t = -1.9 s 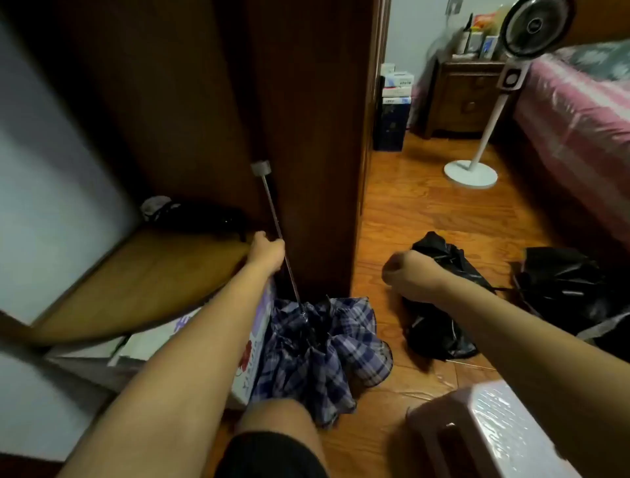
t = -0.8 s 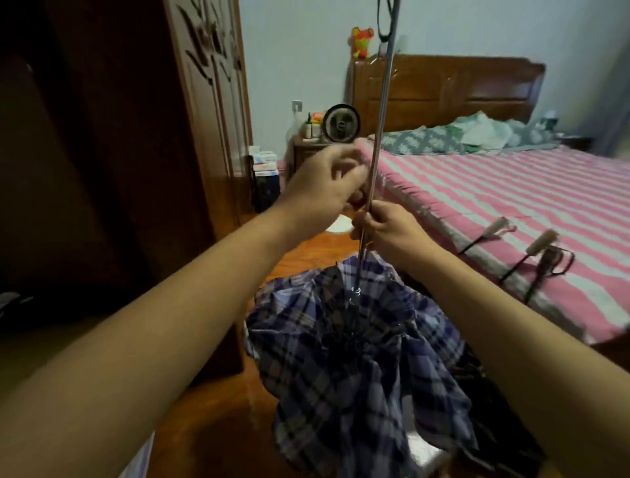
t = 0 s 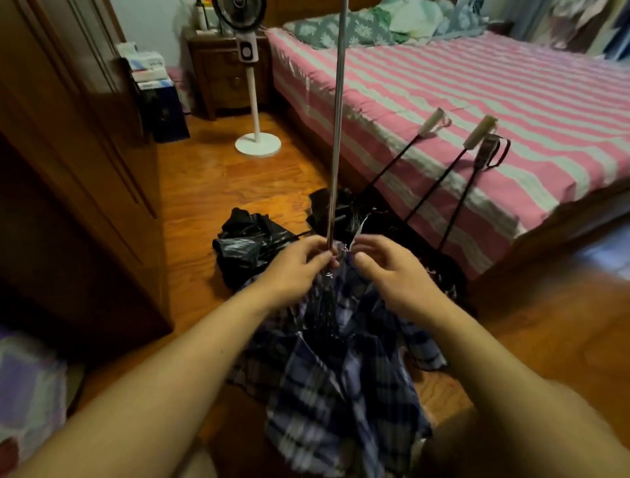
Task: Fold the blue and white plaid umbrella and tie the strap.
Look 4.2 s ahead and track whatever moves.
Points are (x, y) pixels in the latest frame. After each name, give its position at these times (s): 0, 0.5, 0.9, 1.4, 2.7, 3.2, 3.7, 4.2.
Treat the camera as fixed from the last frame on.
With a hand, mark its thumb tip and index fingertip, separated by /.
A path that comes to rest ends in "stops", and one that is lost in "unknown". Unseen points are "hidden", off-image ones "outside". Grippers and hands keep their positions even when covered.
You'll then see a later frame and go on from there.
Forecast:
blue and white plaid umbrella: (335, 350) (316, 339) (315, 343) (310, 330) (314, 338) (309, 349) (304, 349) (301, 344)
left hand: (329, 250)/(337, 252) (316, 250)/(322, 244) (323, 305)/(322, 244) (276, 251)/(282, 252) (313, 289)/(319, 282) (314, 296)/(310, 286) (315, 302)/(314, 289) (298, 296)/(297, 295)
right hand: (353, 251)/(347, 237) (336, 296)/(344, 300) (320, 289)/(314, 268) (320, 282)/(316, 282) (317, 296)/(328, 279) (309, 305)/(311, 284) (312, 301)/(310, 295) (340, 302)/(336, 283)

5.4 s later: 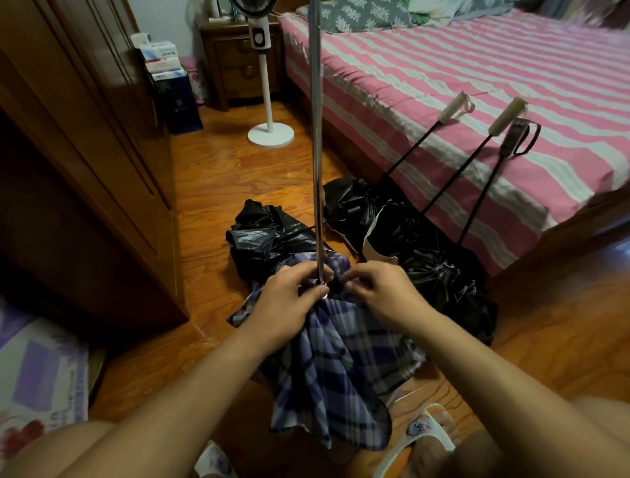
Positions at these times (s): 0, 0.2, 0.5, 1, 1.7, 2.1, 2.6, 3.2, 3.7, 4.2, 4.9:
blue and white plaid umbrella: (327, 345) (326, 349) (322, 347) (329, 352) (327, 350) (254, 343) (224, 371) (269, 386) (343, 342) (370, 345) (339, 349)
left hand: (325, 286)/(333, 275) (321, 275)/(330, 260) (326, 280)/(323, 253) (335, 286)/(326, 252) (320, 271)/(320, 259) (317, 271)/(308, 257) (299, 300)/(286, 265) (351, 297)/(308, 230) (401, 254)/(360, 198) (399, 292)/(367, 226) (350, 289)/(345, 275)
right hand: (346, 284)/(340, 280) (326, 291)/(322, 290) (318, 294)/(324, 271) (335, 274)/(323, 264) (368, 255)/(359, 236) (463, 39)/(475, 34) (526, 68)/(531, 57) (356, 244)/(364, 200) (384, 210)/(389, 200) (371, 278)/(377, 268) (321, 271)/(329, 263)

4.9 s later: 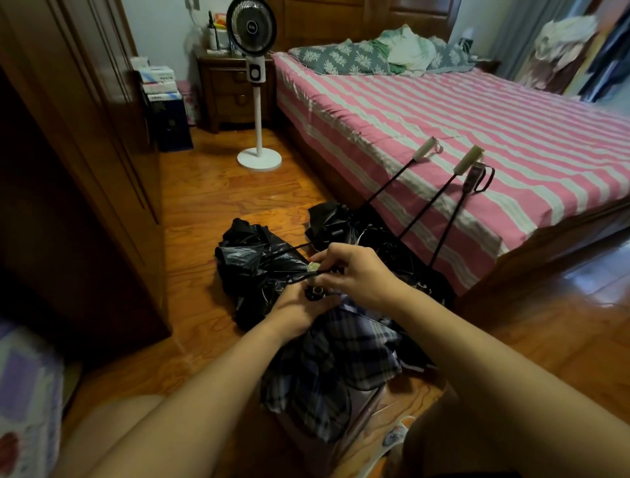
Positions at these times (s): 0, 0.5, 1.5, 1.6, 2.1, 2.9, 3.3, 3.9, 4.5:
blue and white plaid umbrella: (330, 350) (336, 348) (328, 351) (327, 350) (327, 339) (315, 329) (329, 339) stops
left hand: (339, 299)/(335, 287) (337, 294)/(340, 284) (332, 301)/(334, 271) (328, 301)/(331, 271) (290, 329)/(289, 291) (283, 312)/(282, 314) (303, 334)/(299, 336) (338, 330)/(317, 312) (325, 303)/(325, 301)
right hand: (317, 280)/(324, 273) (325, 277)/(318, 257) (327, 297)/(325, 277) (325, 299)/(324, 280) (341, 294)/(339, 269) (362, 331)/(364, 318) (376, 350)/(374, 337) (355, 340)/(331, 316) (392, 335)/(369, 337)

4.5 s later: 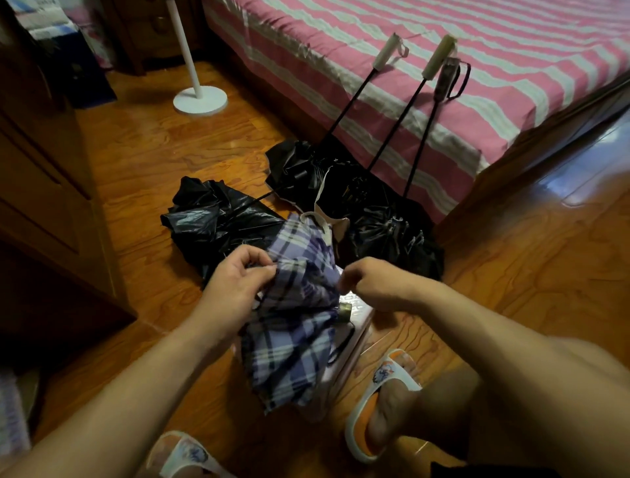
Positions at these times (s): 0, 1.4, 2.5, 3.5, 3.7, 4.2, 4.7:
blue and white plaid umbrella: (293, 307) (286, 314) (285, 311) (289, 309) (285, 311) (282, 314) (276, 313)
left hand: (274, 268)/(274, 266) (258, 262)/(268, 256) (247, 247)/(248, 227) (253, 257)/(239, 251) (251, 321)/(233, 346) (244, 294)/(250, 309) (256, 271)/(258, 244)
right hand: (364, 287)/(339, 293) (319, 318)/(326, 315) (331, 263)/(333, 260) (349, 234)/(348, 232) (345, 274)/(346, 280) (319, 330)/(307, 315) (301, 324)/(294, 292)

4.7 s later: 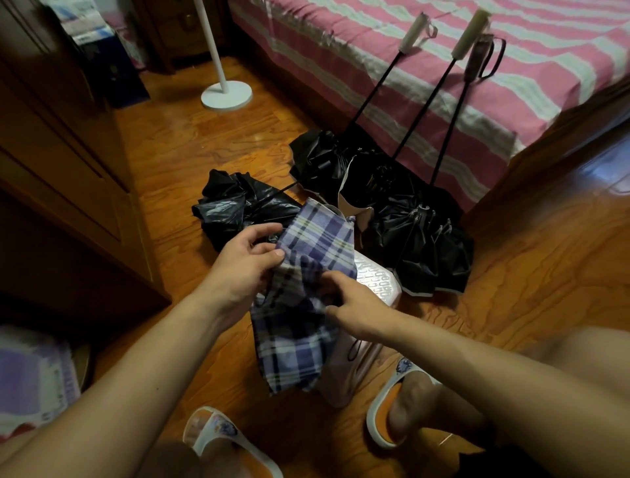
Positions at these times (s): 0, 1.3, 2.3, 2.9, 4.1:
blue and white plaid umbrella: (300, 296) (297, 291) (300, 295) (300, 294) (308, 275)
left hand: (282, 254)/(283, 228) (263, 252)/(268, 234) (246, 232)/(249, 211) (259, 333)/(254, 327) (285, 281)/(282, 243)
right hand: (324, 308)/(318, 278) (318, 312)/(327, 286) (350, 239)/(348, 239) (337, 354)/(332, 348) (318, 338)/(314, 317)

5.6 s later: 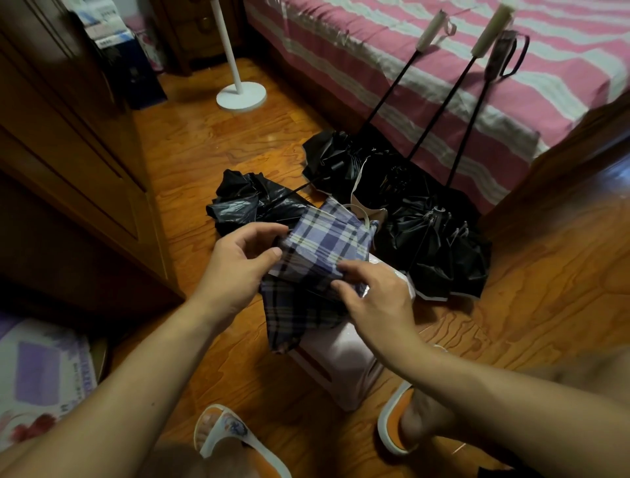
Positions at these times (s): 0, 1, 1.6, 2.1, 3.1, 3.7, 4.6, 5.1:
blue and white plaid umbrella: (315, 274) (313, 274) (317, 287) (327, 285) (319, 283) (323, 281) (323, 280) (325, 273)
left hand: (278, 248)/(287, 227) (278, 325)/(269, 319) (281, 274)/(285, 272) (321, 283)/(304, 234) (302, 254)/(318, 235) (295, 255)/(312, 236) (297, 238)/(309, 222) (279, 264)/(284, 253)
right hand: (335, 281)/(339, 260) (354, 313)/(364, 291) (378, 303)/(370, 312) (363, 309)/(347, 303) (357, 311)/(333, 275) (364, 260)/(369, 247) (358, 259)/(371, 229) (361, 215)/(354, 211)

